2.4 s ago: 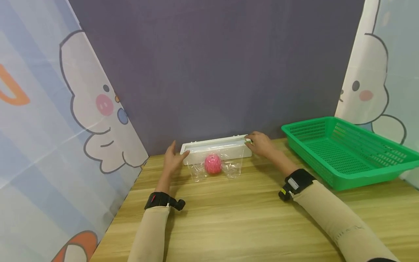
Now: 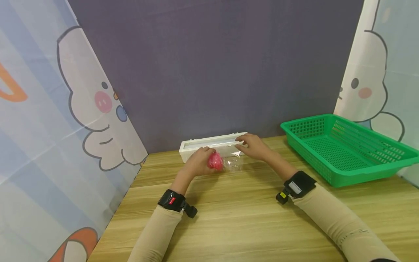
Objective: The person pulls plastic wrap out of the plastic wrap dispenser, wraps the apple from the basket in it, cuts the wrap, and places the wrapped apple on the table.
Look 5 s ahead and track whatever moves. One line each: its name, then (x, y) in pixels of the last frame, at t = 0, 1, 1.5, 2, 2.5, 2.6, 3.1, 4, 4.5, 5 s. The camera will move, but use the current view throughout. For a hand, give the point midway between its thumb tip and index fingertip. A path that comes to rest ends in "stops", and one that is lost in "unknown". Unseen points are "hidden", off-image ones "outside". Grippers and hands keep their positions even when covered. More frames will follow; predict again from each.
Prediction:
pink apple: (215, 162) (216, 128) (226, 133) (230, 137) (231, 138) (231, 138) (229, 137) (226, 135) (222, 133) (221, 131)
clear plastic wrap sheet: (223, 159) (224, 130) (231, 133) (234, 137) (235, 138) (235, 138) (231, 137) (226, 133) (230, 132) (223, 124)
left hand: (215, 163) (213, 133) (224, 137) (229, 141) (231, 143) (231, 143) (229, 141) (224, 138) (220, 136) (215, 130)
right hand: (236, 144) (253, 110) (249, 107) (239, 121) (239, 122) (239, 122) (234, 125) (231, 123) (242, 112) (253, 102)

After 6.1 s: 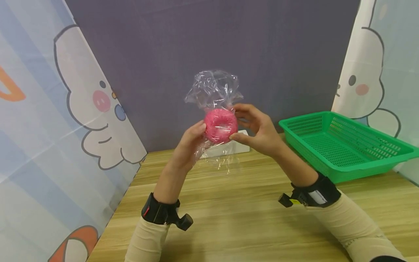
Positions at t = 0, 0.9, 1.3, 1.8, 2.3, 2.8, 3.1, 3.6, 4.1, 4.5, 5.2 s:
pink apple: (221, 126) (222, 119) (218, 123) (212, 128) (220, 138) (225, 128) (230, 118) (227, 117) (227, 118) stops
clear plastic wrap sheet: (218, 115) (223, 108) (220, 113) (217, 118) (226, 132) (229, 125) (232, 117) (229, 118) (229, 118) (231, 117) (234, 118)
left hand: (211, 124) (210, 120) (208, 120) (204, 124) (210, 132) (198, 119) (189, 110) (189, 113) (199, 117) (213, 124) (223, 125)
right hand: (231, 121) (230, 118) (226, 123) (234, 124) (225, 137) (231, 126) (234, 114) (230, 113) (229, 114) (229, 115) (227, 118)

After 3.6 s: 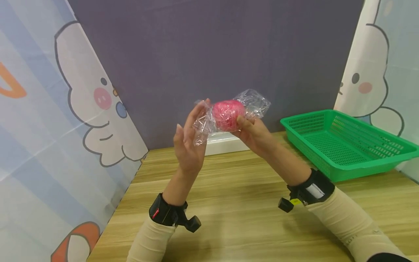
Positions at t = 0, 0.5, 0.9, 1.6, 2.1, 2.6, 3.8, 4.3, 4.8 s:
pink apple: (228, 116) (228, 116) (227, 117) (226, 119) (218, 117) (210, 115) (219, 119) (218, 121) (217, 123)
clear plastic wrap sheet: (230, 116) (231, 116) (232, 115) (236, 117) (228, 115) (218, 113) (223, 116) (222, 119) (222, 120)
left hand: (190, 111) (200, 115) (214, 122) (224, 124) (215, 118) (207, 113) (216, 122) (196, 110) (200, 113)
right hand: (231, 112) (230, 113) (230, 113) (228, 116) (232, 114) (230, 116) (228, 121) (226, 124) (225, 125)

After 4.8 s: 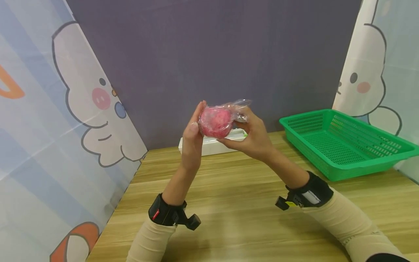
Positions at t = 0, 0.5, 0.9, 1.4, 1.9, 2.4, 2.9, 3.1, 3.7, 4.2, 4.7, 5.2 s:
pink apple: (215, 122) (215, 123) (212, 124) (210, 124) (214, 124) (219, 119) (218, 120) (218, 120) (218, 121) (225, 117) (232, 112) (234, 109)
clear plastic wrap sheet: (221, 119) (215, 117) (206, 118) (197, 116) (201, 117) (206, 110) (206, 111) (205, 113) (207, 116) (211, 114) (216, 110) (218, 107)
left hand: (199, 112) (216, 118) (217, 120) (210, 120) (215, 120) (202, 112) (170, 106) (174, 108) (180, 112) (172, 114) (169, 118) (170, 112)
right hand: (223, 125) (222, 127) (218, 129) (221, 126) (219, 127) (224, 122) (222, 123) (221, 124) (222, 123) (229, 118) (236, 114) (238, 111)

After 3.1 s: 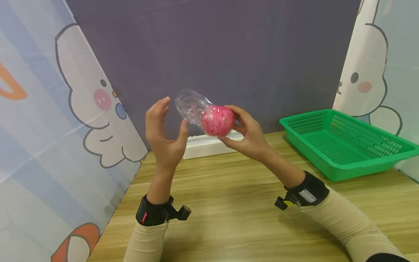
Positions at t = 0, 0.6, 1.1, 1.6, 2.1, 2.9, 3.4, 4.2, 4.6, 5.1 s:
pink apple: (218, 121) (219, 121) (226, 117) (232, 112) (234, 109) (223, 119) (223, 119) (222, 121) (222, 123) (218, 123)
clear plastic wrap sheet: (206, 114) (207, 117) (211, 114) (216, 110) (218, 107) (208, 117) (206, 118) (214, 121) stops
left hand: (175, 109) (181, 113) (173, 114) (170, 119) (170, 112) (192, 106) (184, 104) (201, 108) (210, 111) (217, 116)
right hand: (222, 124) (223, 123) (229, 119) (237, 114) (238, 111) (226, 121) (227, 122) (226, 123) (225, 123) (221, 125)

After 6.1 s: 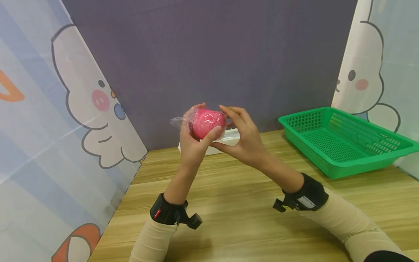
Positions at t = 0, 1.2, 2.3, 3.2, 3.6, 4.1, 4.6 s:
clear plastic wrap sheet: (204, 124) (206, 124) (211, 124) (213, 126) (213, 124) stops
left hand: (210, 115) (204, 114) (197, 111) (212, 117) (211, 117) (207, 116) (208, 118)
right hand: (215, 127) (215, 127) (216, 126) (216, 128) (218, 125) (218, 124) (220, 118)

